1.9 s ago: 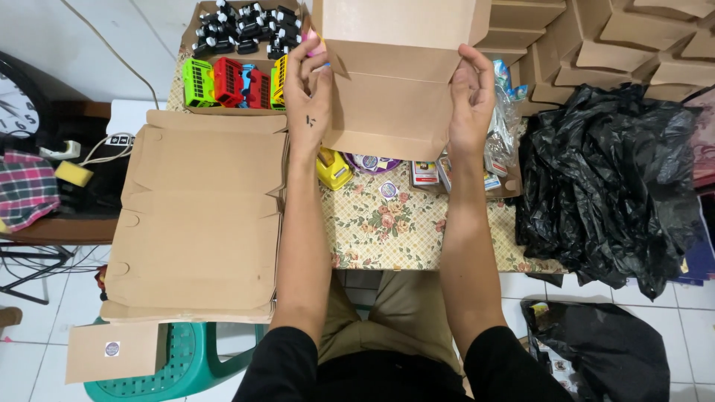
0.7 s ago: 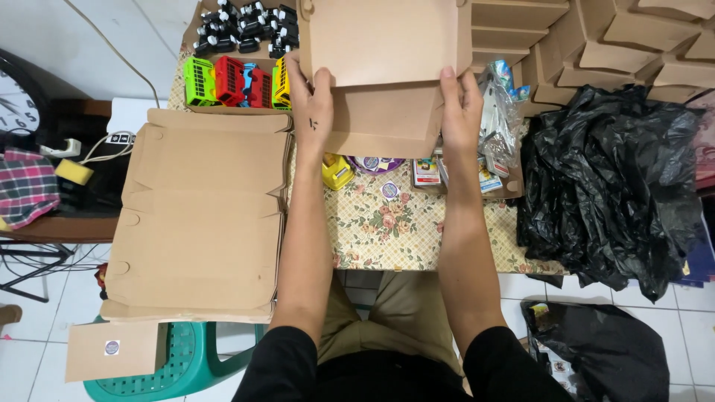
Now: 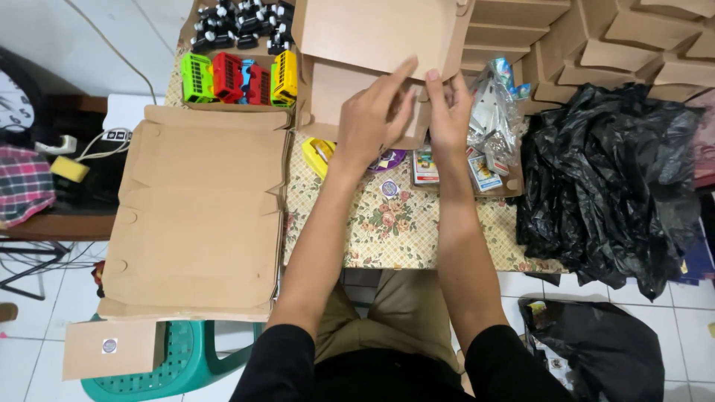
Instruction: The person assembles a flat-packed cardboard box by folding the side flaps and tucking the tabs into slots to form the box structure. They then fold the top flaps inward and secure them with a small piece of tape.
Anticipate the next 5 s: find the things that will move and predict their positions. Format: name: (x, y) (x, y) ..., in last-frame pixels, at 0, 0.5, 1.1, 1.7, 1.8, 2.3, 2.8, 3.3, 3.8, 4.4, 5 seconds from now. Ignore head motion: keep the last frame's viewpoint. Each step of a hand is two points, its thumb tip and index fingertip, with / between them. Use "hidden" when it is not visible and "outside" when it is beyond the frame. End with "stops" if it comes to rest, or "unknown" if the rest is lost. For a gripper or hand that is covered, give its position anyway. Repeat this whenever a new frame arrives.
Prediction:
brown cardboard box with hinged lid: (377, 69) (353, 64) (352, 63) (355, 62) (355, 63) (358, 60) (358, 62) (353, 64) (351, 67) (349, 67) (358, 58)
left hand: (415, 92)/(412, 59) (395, 80)/(386, 51) (404, 85)/(392, 74) (399, 83)/(403, 76) (400, 82)/(402, 76) (402, 86)/(405, 78) (408, 89)/(407, 78) (402, 88)/(404, 77) (404, 88)/(407, 73) (413, 88)/(411, 79) (412, 98)/(408, 85)
right hand: (431, 76)/(429, 66) (420, 81)/(414, 77) (422, 84)/(417, 78) (418, 85)/(416, 79) (419, 84)/(416, 77) (419, 84)/(417, 79) (411, 86)/(416, 86) (409, 89)/(414, 89) (422, 84)/(421, 82) (419, 86)/(421, 79) (418, 86)/(421, 70)

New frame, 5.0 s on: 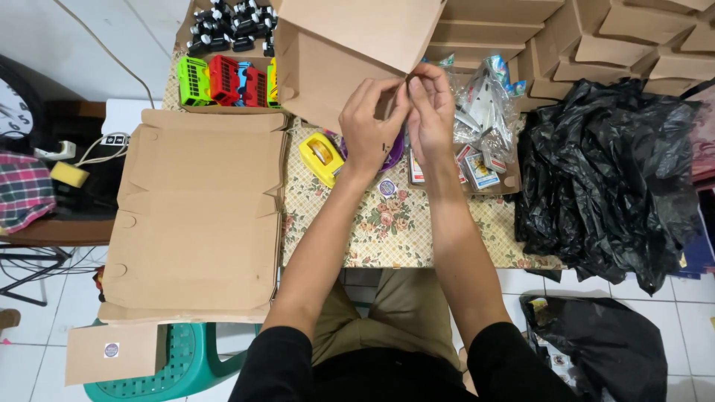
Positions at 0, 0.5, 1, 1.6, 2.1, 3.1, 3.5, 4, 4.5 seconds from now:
brown cardboard box with hinged lid: (351, 56) (352, 52) (398, 58) (411, 58) (406, 59) (449, 83) stops
left hand: (406, 95)/(401, 82) (403, 86)/(398, 87) (394, 85)/(394, 71) (339, 67)/(341, 44) (332, 76)/(342, 57) (374, 81)/(385, 69) (378, 83)/(375, 61) stops
right hand: (411, 83)/(414, 67) (412, 83)/(413, 70) (461, 67)/(458, 61) (478, 66)/(474, 60) (424, 81)/(423, 72) (389, 93)/(386, 82) (392, 92)/(399, 80) stops

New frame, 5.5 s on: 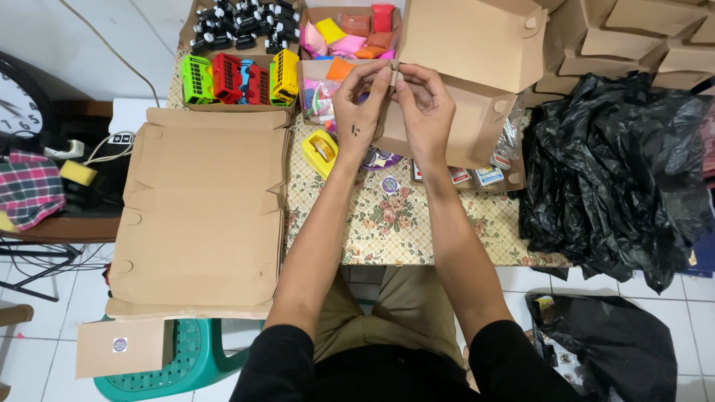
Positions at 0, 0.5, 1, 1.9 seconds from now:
brown cardboard box with hinged lid: (457, 82) (456, 82) (443, 74) (443, 84)
left hand: (387, 76)/(389, 65) (392, 79)/(392, 57) (376, 80)/(381, 66) (357, 71)/(379, 92)
right hand: (398, 85)/(402, 68) (395, 88)/(400, 68) (382, 94)/(380, 83) (382, 108)/(385, 102)

